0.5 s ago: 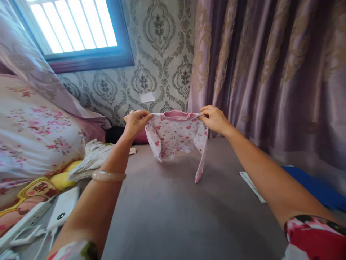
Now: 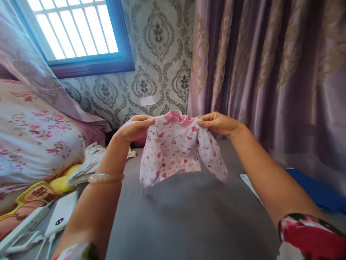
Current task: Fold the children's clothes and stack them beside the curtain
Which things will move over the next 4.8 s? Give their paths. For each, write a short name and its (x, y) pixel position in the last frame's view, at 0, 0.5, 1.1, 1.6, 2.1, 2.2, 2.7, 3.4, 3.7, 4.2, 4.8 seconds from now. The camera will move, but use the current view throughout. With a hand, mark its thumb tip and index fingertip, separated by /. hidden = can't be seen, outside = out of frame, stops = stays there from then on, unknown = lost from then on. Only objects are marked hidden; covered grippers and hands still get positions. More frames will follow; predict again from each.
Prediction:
pink and white patterned child's shirt: (176, 147) (176, 139) (176, 144) (172, 138) (172, 138) (173, 139) (174, 140) (171, 159) (175, 178) (178, 184) (179, 189)
left hand: (157, 121)/(157, 124) (158, 124)/(154, 125) (157, 118)/(155, 120) (155, 115)/(154, 115) (152, 114)/(152, 115) (153, 114)/(152, 116) (152, 114)/(152, 115) (139, 120)/(140, 120) (147, 133)/(147, 132) (161, 154)/(161, 154) (162, 155)/(163, 156)
right hand: (195, 124)/(192, 126) (193, 123)/(193, 124) (193, 121)/(195, 124) (189, 114)/(192, 116) (190, 112)/(194, 116) (189, 113)/(193, 117) (188, 113)/(192, 117) (198, 123)/(200, 124) (194, 132)/(198, 134) (191, 152)/(192, 152) (189, 154)/(190, 156)

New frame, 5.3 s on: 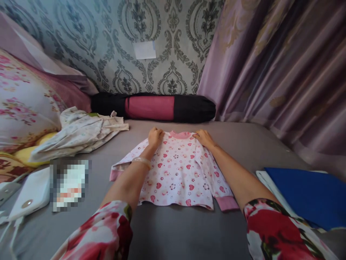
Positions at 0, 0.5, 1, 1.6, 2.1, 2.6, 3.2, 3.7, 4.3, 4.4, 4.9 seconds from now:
pink and white patterned child's shirt: (177, 168) (177, 164) (179, 165) (179, 164) (179, 164) (178, 164) (176, 163) stops
left hand: (163, 132)/(164, 133) (164, 133)/(164, 132) (178, 140)/(178, 135) (181, 139)/(178, 134) (192, 144)/(194, 143) (199, 145)/(198, 139) (203, 149)/(199, 139) (203, 150)/(205, 143) (204, 152)/(205, 146) (203, 155)/(202, 150) (213, 216)/(205, 198)
right hand: (194, 135)/(195, 137) (193, 134)/(194, 135) (183, 140)/(185, 134) (194, 134)/(192, 130) (212, 159)/(217, 165) (221, 169)/(220, 169) unknown

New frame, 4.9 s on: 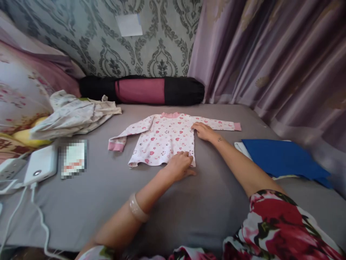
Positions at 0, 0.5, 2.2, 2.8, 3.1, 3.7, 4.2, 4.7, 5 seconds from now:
left hand: (195, 174)/(190, 163) (195, 166)/(192, 166) (129, 133)/(127, 135) (124, 134)/(120, 135) (104, 116)/(104, 117) (107, 110)/(109, 110) (126, 123)/(125, 125) (137, 147)/(134, 152) (140, 150)/(136, 153)
right hand: (198, 131)/(190, 130) (196, 130)/(191, 131) (188, 123)/(184, 124) (167, 125)/(165, 127) (159, 123)/(156, 124) (141, 121)/(143, 116) (143, 118)/(145, 114) (189, 137)/(189, 136) (194, 151)/(198, 155)

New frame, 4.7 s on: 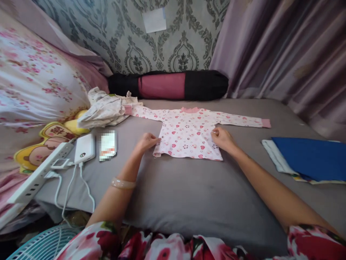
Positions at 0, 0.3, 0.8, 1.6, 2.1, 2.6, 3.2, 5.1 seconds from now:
left hand: (160, 140)/(157, 144) (162, 143)/(158, 145) (163, 140)/(157, 141) (167, 132)/(164, 130) (186, 117)/(188, 116) (189, 117)/(186, 112) (189, 117)/(186, 112) (215, 120)/(215, 117)
right hand: (211, 133)/(211, 131) (216, 147)/(220, 152) (216, 149)/(218, 148) (214, 147)/(213, 147) (196, 118)/(196, 113) (195, 114)/(195, 110) (238, 116)/(238, 113) unknown

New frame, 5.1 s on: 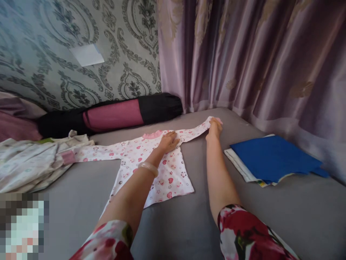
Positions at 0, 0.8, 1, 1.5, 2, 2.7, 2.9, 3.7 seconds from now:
left hand: (178, 140)/(178, 136) (186, 140)/(182, 131) (184, 141)/(182, 131) (147, 146)/(147, 140) (135, 152)/(135, 147) (126, 146)/(130, 143) (121, 145)/(126, 141) (122, 144)/(131, 144)

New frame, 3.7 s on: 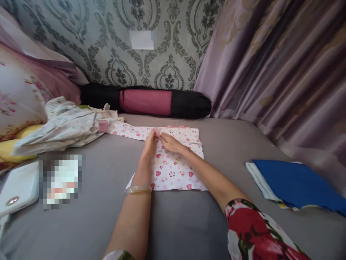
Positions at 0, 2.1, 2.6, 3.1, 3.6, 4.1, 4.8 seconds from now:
left hand: (152, 129)/(158, 131) (157, 130)/(159, 133) (158, 131)/(159, 132) (159, 133)/(156, 130) (161, 142)/(158, 132) (160, 142)/(157, 133) (155, 136)/(154, 131)
right hand: (162, 139)/(158, 136) (195, 131)/(193, 130) (189, 132)/(190, 126) (183, 134)/(190, 129) (175, 135)/(178, 130) (173, 136)/(176, 130) (155, 136)/(155, 130)

